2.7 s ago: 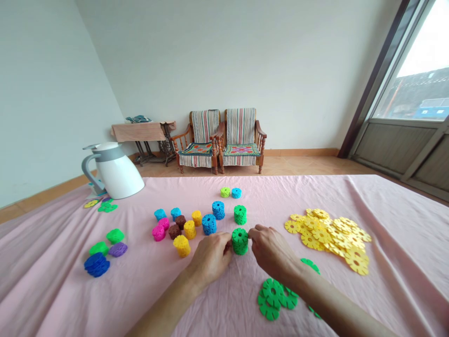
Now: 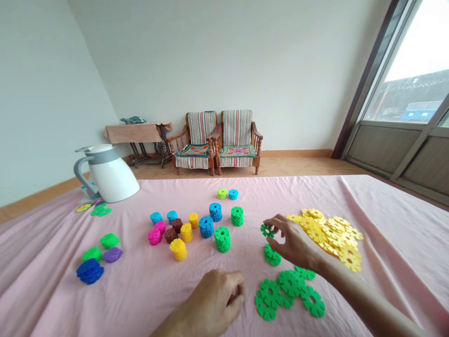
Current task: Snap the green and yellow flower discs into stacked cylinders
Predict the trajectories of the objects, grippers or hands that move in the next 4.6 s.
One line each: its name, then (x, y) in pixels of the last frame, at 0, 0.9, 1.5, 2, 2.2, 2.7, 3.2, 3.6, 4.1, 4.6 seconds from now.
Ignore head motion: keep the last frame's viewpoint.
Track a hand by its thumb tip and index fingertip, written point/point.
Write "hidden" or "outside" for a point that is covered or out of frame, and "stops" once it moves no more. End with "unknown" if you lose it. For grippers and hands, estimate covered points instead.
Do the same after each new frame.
green flower disc: (267, 229) (236, 210) (237, 211) (237, 211) (237, 211) hidden hidden hidden hidden hidden
green flower disc: (272, 253) (272, 253) (272, 253) (269, 249) (267, 237) (237, 209) stops
green flower disc: hidden hidden hidden hidden (267, 250) (267, 250) (267, 250) (267, 249) (269, 250) (244, 263)
left hand: (238, 298)/(244, 304) (240, 291)/(247, 293) (240, 291)/(246, 293) (240, 291)/(246, 292) (240, 290)/(246, 292) (238, 291)/(246, 292) (239, 292)/(246, 292) (240, 290)/(246, 292) (240, 285)/(245, 287) (243, 261)/(238, 276)
right hand: (271, 239)/(263, 228) (240, 215)/(238, 205) (284, 258)/(266, 248) (276, 258)/(269, 252) (269, 243)/(263, 237) (239, 214)/(235, 203) (246, 213)/(243, 206) (275, 255)/(263, 246) (273, 252)/(268, 250) (254, 270)/(243, 255)

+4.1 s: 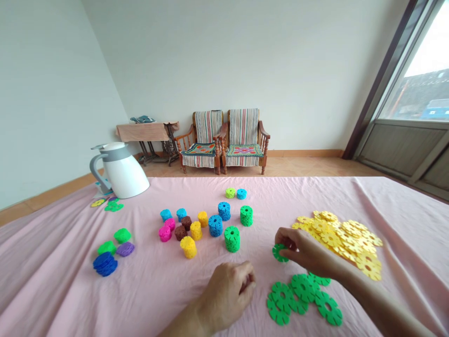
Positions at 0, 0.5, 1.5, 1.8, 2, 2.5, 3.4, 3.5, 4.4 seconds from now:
green flower disc: (281, 252) (256, 264) (231, 230) stops
green flower disc: (282, 295) (282, 295) (282, 295) (282, 295) (282, 295) (284, 295) (246, 207) (247, 208) (250, 208)
left hand: (250, 285)/(256, 288) (254, 262)/(249, 276) (240, 277)/(241, 286) (241, 278)/(243, 287) (260, 292)/(258, 287) (293, 327)/(287, 286) (249, 210)/(249, 204) (250, 212)/(250, 206) (285, 332)/(289, 302)
right hand: (284, 253)/(279, 251) (266, 271)/(254, 255) (235, 240)/(232, 227) (249, 230)/(247, 223) (285, 229)/(284, 232) (317, 231)/(315, 237) stops

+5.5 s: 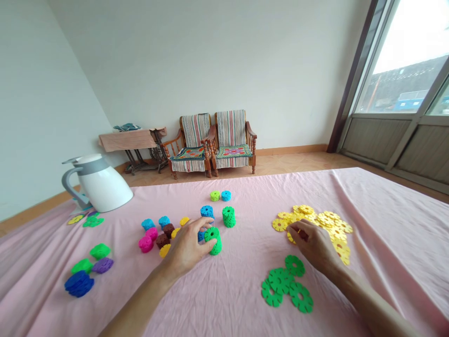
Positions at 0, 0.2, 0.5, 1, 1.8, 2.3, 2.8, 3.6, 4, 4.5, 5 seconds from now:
green flower disc: (280, 280) (280, 280) (280, 280) (280, 280) (231, 211) stops
green flower disc: (272, 293) (272, 293) (272, 293) (272, 293) (272, 293) (272, 293) (272, 293) (216, 226) (211, 231) stops
left hand: (213, 239)/(215, 221) (213, 239)/(214, 221) (212, 239)/(214, 221) (274, 312)/(276, 281) (236, 218)/(236, 209) (229, 214)/(230, 208) (269, 286)/(267, 262) (218, 235)/(224, 222) (210, 238)/(216, 221) (231, 253)/(235, 238) (289, 294)/(289, 277)
right hand: (290, 229)/(287, 234) (290, 229)/(287, 234) (289, 229)/(287, 235) (290, 228)/(290, 235) (290, 228)/(288, 235) (290, 228)/(289, 236) (291, 227)/(288, 233) (290, 229)/(288, 235) (290, 229)/(288, 236) (292, 226)/(291, 233) (295, 223)/(296, 231)

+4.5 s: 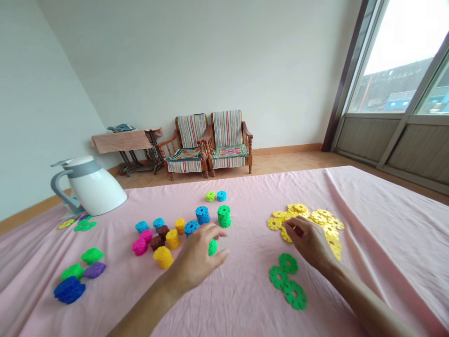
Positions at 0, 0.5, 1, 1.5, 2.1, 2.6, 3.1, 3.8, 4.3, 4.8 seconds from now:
green flower disc: (279, 277) (279, 275) (278, 275) (269, 280) (222, 209) stops
green flower disc: (288, 263) (288, 263) (288, 263) (288, 263) (288, 263) (288, 263) (288, 263) (284, 262) (206, 228) (206, 234)
left hand: (226, 253)/(229, 238) (283, 293)/(282, 276) (281, 293)/(277, 275) (271, 298)/(273, 275) (221, 212)/(224, 204) (223, 215)/(226, 206) (276, 264)/(279, 251) (290, 276)/(286, 257) (204, 235)/(209, 222) (207, 241)/(211, 226)

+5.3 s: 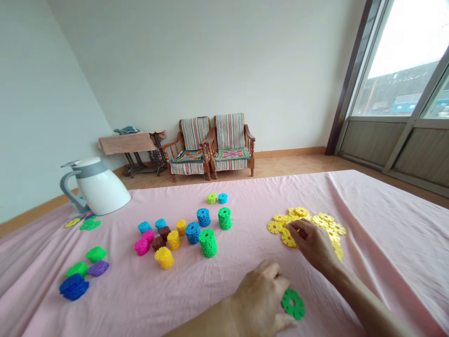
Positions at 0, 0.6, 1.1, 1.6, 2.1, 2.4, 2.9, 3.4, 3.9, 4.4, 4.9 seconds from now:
green flower disc: (293, 303) (297, 305) (302, 310) (243, 220) (223, 209) stops
left hand: (301, 334)/(293, 296) (298, 324)/(294, 295) (298, 323)/(295, 306) (240, 232)/(246, 222) (221, 214)/(226, 208) (223, 217)/(227, 212) (210, 214)/(216, 215) (213, 218)/(216, 222) (212, 217)/(216, 221) (212, 254)/(218, 267) unknown
right hand: (289, 226)/(288, 234) (288, 226)/(287, 234) (288, 227)/(287, 235) (287, 226)/(288, 236) (286, 227)/(289, 238) (286, 227)/(289, 238) (268, 230)/(261, 232) (240, 219)/(234, 220) (236, 218)/(233, 222) (260, 250)/(253, 255) (268, 264)/(260, 269)

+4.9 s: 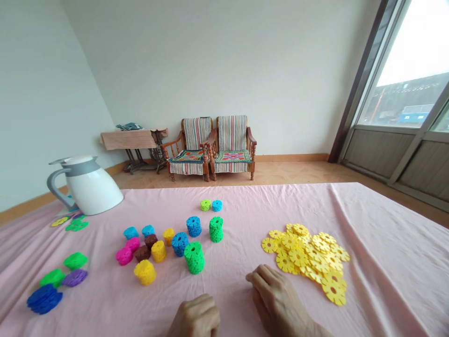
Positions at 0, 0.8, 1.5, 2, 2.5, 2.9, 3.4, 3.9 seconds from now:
yellow flower disc: hidden hidden hidden hidden hidden (268, 250) (249, 275) (249, 275)
right hand: (259, 290)/(250, 295) (350, 256)/(338, 243) (445, 258)/(426, 253) (422, 252)/(405, 244) (291, 251)/(283, 242) (270, 261)/(262, 244) (239, 235)/(231, 236) (230, 229)/(226, 231)

